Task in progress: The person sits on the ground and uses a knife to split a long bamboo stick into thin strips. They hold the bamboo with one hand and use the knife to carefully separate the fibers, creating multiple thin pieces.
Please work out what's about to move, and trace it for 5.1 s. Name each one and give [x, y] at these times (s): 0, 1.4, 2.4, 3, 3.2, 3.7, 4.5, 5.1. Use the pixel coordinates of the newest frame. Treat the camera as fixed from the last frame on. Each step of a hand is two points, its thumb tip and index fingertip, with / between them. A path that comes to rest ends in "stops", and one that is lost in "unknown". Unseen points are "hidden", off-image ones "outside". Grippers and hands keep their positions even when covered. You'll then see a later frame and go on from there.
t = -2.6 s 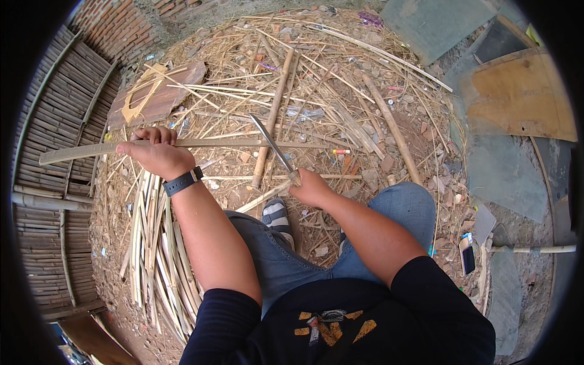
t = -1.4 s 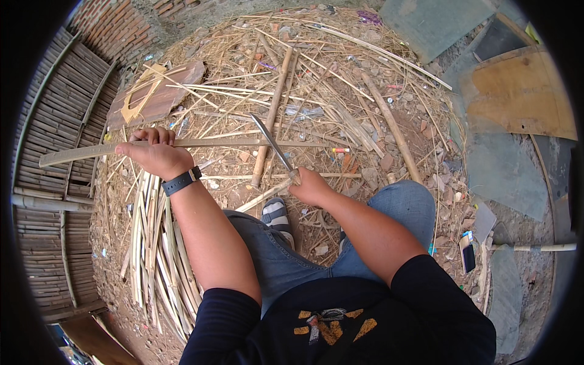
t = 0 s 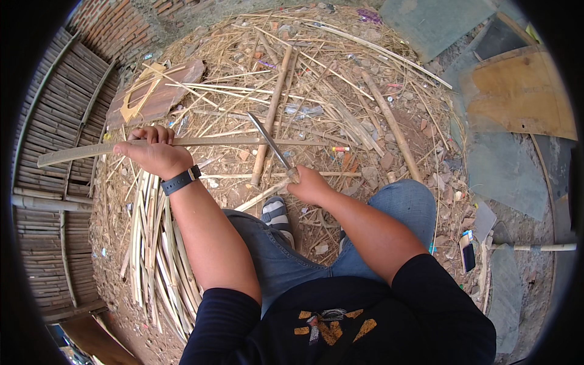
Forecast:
left hand: [113, 150]/[142, 131] [115, 147]/[142, 133] [116, 141]/[142, 134] [123, 134]/[148, 133] [122, 134]/[147, 133] [130, 126]/[152, 129] [136, 120]/[153, 129] [136, 120]/[152, 128]

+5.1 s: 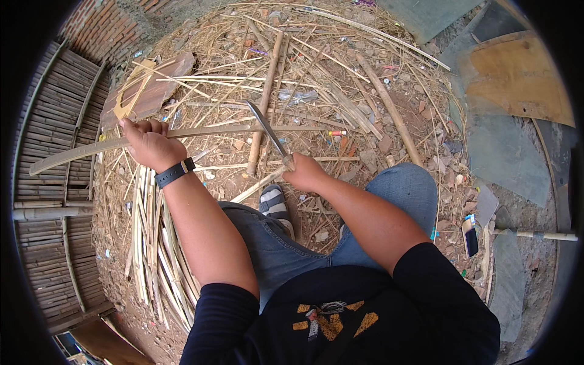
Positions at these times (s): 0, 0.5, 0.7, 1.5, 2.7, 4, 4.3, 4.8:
left hand: [122, 120]/[139, 127] [122, 119]/[138, 125] [122, 121]/[139, 128] [123, 127]/[142, 132] [129, 120]/[145, 132] [139, 112]/[153, 122] [143, 108]/[157, 119] [145, 107]/[158, 120]

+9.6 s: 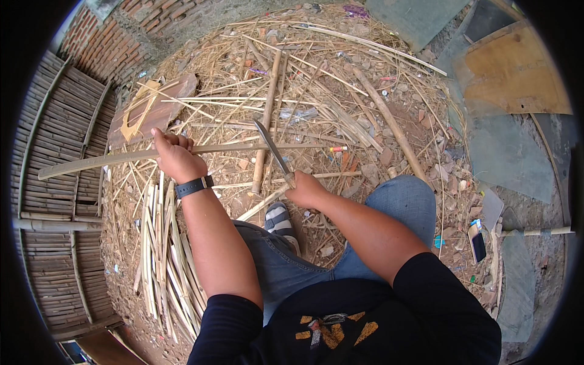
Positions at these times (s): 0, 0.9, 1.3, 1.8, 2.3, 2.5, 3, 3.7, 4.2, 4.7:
long knife with wooden handle: [274, 150] [275, 151] [276, 150] [275, 148] [265, 150] [268, 148] [262, 152] [256, 152] stops
left hand: [153, 129]/[167, 142] [154, 129]/[169, 141] [157, 127]/[171, 139] [157, 127]/[171, 134] [149, 137]/[171, 135] [149, 137]/[171, 135] [148, 139]/[170, 137] [148, 140]/[172, 138] [151, 138]/[176, 135] [152, 138]/[176, 134]
right hand: [289, 193]/[297, 181] [289, 194]/[298, 181] [289, 194]/[298, 181] [291, 189]/[297, 177] [288, 191]/[293, 179] [290, 189]/[294, 176] [284, 194]/[288, 179] stops

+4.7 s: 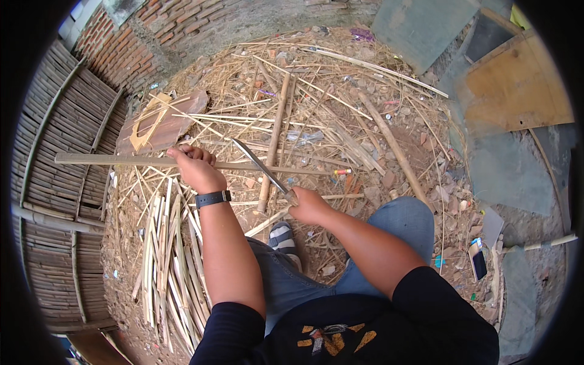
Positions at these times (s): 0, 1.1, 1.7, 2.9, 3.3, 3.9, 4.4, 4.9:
long flat bamboo strip: [215, 165] [203, 169] [209, 166] [213, 164] [210, 164] [210, 167] [209, 167] [187, 135]
long knife with wooden handle: [265, 171] [274, 173] [261, 171] [253, 169] [258, 172] [287, 171] [274, 172] [299, 167]
left hand: [167, 150]/[190, 149] [160, 147]/[175, 156] [159, 146]/[181, 146] [162, 142]/[185, 144] [159, 145]/[180, 144] [159, 147]/[181, 147] [156, 148]/[178, 146] [184, 114]/[203, 120]
right hand: [291, 209]/[293, 195] [294, 209]/[297, 196] [292, 211]/[293, 197] [288, 212]/[288, 200] [287, 214]/[287, 200] [299, 209]/[302, 200] [294, 209]/[299, 196] [322, 209]/[326, 193]

